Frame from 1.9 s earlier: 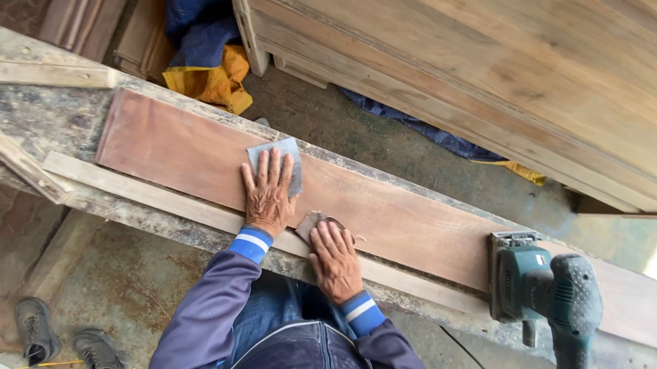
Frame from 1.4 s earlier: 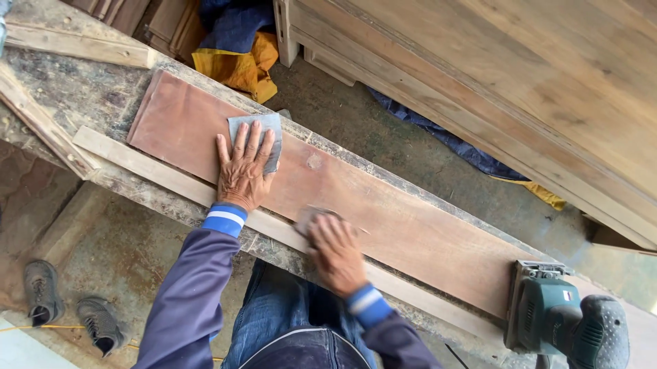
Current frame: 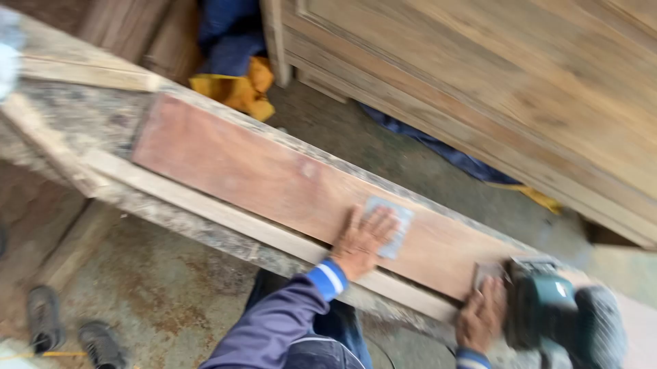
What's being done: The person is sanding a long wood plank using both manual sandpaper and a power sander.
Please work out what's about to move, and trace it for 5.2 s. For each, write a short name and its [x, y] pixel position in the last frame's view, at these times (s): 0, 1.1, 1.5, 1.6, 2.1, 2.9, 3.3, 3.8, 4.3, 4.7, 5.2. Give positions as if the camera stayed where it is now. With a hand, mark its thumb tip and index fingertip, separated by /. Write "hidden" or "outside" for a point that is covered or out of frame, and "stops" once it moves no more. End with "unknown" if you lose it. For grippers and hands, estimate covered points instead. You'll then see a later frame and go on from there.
pale blue-grey sanding pad: [386, 225] [163, 169] [156, 168] [156, 166] [156, 169] [156, 168] [156, 168] [156, 169] [156, 170] [152, 173] [64, 171]
brown sandpaper block: [491, 279] [187, 114] [206, 120] [173, 99] [180, 116] [213, 141] [179, 120] [174, 123] [169, 113] [248, 182] [230, 197]
left hand: [383, 253]/[397, 221] [196, 184]/[164, 156] [183, 176]/[156, 153] [182, 176]/[154, 152] [183, 176]/[154, 153] [184, 178]/[153, 152] [185, 179]/[153, 152] [185, 178]/[153, 153] [186, 179]/[153, 154] [177, 179]/[153, 159] [64, 178]/[67, 157]
right hand: [479, 293]/[488, 278] [197, 136]/[188, 118] [215, 140]/[205, 122] [189, 123]/[179, 106] [190, 136]/[179, 119] [221, 164]/[203, 141] [195, 151]/[179, 126] [194, 153]/[176, 129] [183, 141]/[173, 120] [254, 207]/[242, 182] [232, 222]/[220, 193]

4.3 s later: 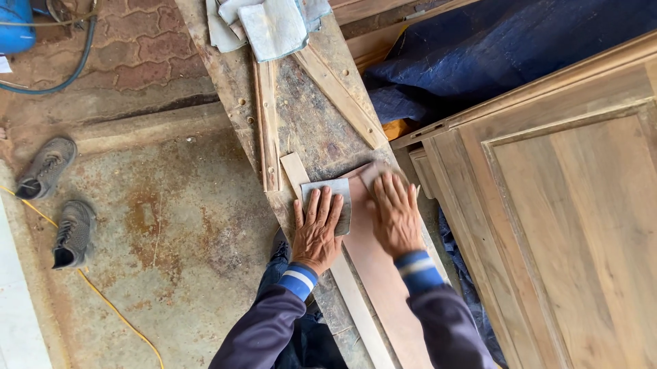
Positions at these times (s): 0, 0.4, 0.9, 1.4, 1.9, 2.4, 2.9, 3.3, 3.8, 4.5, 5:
pale blue-grey sanding pad: [326, 205] [323, 207] [287, 179] [287, 179] [299, 183] [313, 183] [325, 184] [357, 184] [400, 210] [355, 256] [356, 256]
brown sandpaper block: [382, 177] [391, 278] [373, 283] [355, 231] [336, 187] [349, 221] [369, 272] [408, 273] [457, 356] [404, 224] [400, 206]
left hand: [342, 230]/[339, 195] [339, 229]/[335, 199] [290, 194]/[292, 163] [289, 194]/[293, 163] [298, 195]/[302, 166] [312, 197]/[317, 167] [327, 197]/[328, 168] [365, 207]/[366, 174] [403, 235]/[414, 226] [344, 290]/[367, 259] [345, 289]/[367, 258]
right hand: [374, 209]/[380, 185] [379, 301]/[387, 275] [357, 302]/[368, 275] [338, 259]/[350, 232] [313, 217]/[329, 190] [320, 241]/[343, 216] [340, 287]/[360, 263] [394, 291]/[408, 272] [432, 358]/[454, 354] [394, 242]/[400, 221] [390, 224]/[394, 201]

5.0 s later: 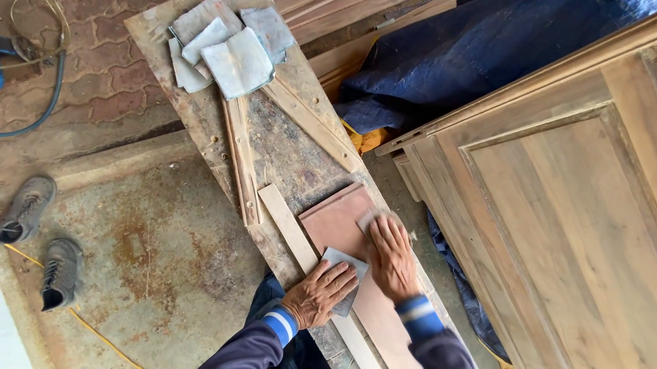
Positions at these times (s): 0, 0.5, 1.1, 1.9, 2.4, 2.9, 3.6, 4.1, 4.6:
pale blue-grey sanding pad: [344, 278] [343, 275] [340, 276] [337, 262] [429, 322] [362, 195] stops
brown sandpaper block: [379, 224] [377, 229] [363, 213] [381, 232] outside [417, 285] [370, 243] [373, 281] [386, 345]
left hand: [337, 312]/[355, 279] [337, 311]/[354, 275] [335, 312]/[355, 276] [335, 304]/[353, 266] [421, 339]/[440, 310] [368, 229]/[380, 197] [358, 226]/[374, 204] [355, 222]/[367, 208] [352, 224]/[366, 210]
right hand: [371, 244]/[372, 220] [371, 250]/[370, 226] [357, 237]/[358, 213] [371, 254]/[377, 232] outside/[447, 366] [395, 298]/[414, 282] [343, 253]/[369, 245] [343, 278]/[369, 275] [355, 323]/[378, 325]

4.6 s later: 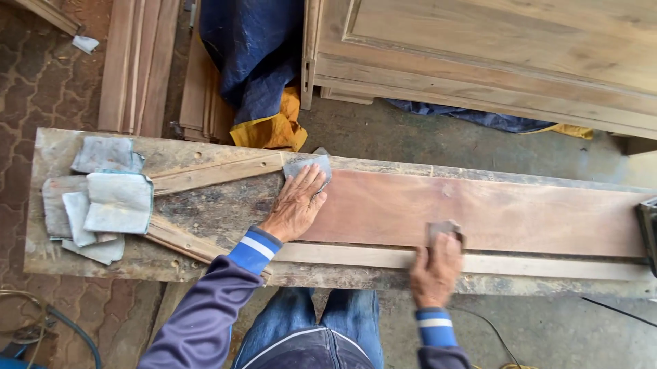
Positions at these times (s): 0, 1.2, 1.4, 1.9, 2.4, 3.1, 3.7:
pale blue-grey sanding pad: [308, 172] [382, 198] [444, 196] [422, 193] [443, 187] [488, 212] [428, 222]
brown sandpaper block: [445, 235] [598, 203] [496, 185] [560, 170] [642, 213] [508, 221] hidden
left hand: [324, 197]/[324, 174] [408, 223]/[401, 193] [461, 225]/[455, 189] [441, 218]/[435, 184] [469, 208]/[462, 179] [503, 228]/[509, 210] [440, 236]/[451, 216]
right hand: [410, 247]/[425, 229] [565, 206]/[579, 196] [502, 207]/[510, 185] [543, 193]/[553, 170] [608, 229]/[615, 223] [513, 240]/[513, 230] [461, 244]/[464, 229]

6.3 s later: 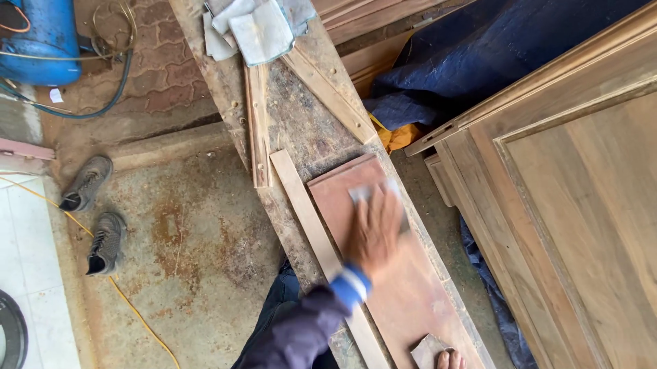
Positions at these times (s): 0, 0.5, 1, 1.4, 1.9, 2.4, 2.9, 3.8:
pale blue-grey sanding pad: [378, 204] [341, 218] [365, 250] [357, 173] [359, 181] [349, 174] [334, 171] [253, 215]
brown sandpaper block: hidden hidden [426, 355] [423, 359] [421, 361] [419, 359] [419, 356] [258, 85]
left hand: [406, 235]/[398, 198] [377, 253]/[360, 212] [383, 270]/[380, 237] [392, 204]/[374, 165] [397, 214]/[381, 175] [382, 207]/[367, 169] [367, 207]/[359, 171] [251, 222]/[263, 202]

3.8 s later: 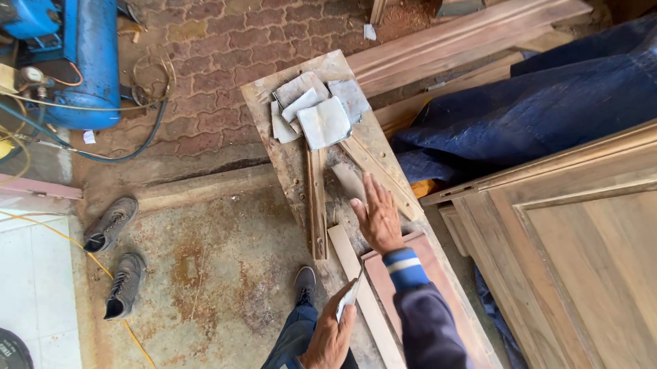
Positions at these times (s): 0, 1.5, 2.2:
pale blue-grey sanding pad: [349, 297] [449, 309] [433, 270]
left hand: [352, 306]/[353, 284] outside/[425, 359] outside/[425, 360]
right hand: [353, 208]/[364, 183] [446, 323]/[430, 297] [431, 286]/[420, 263]

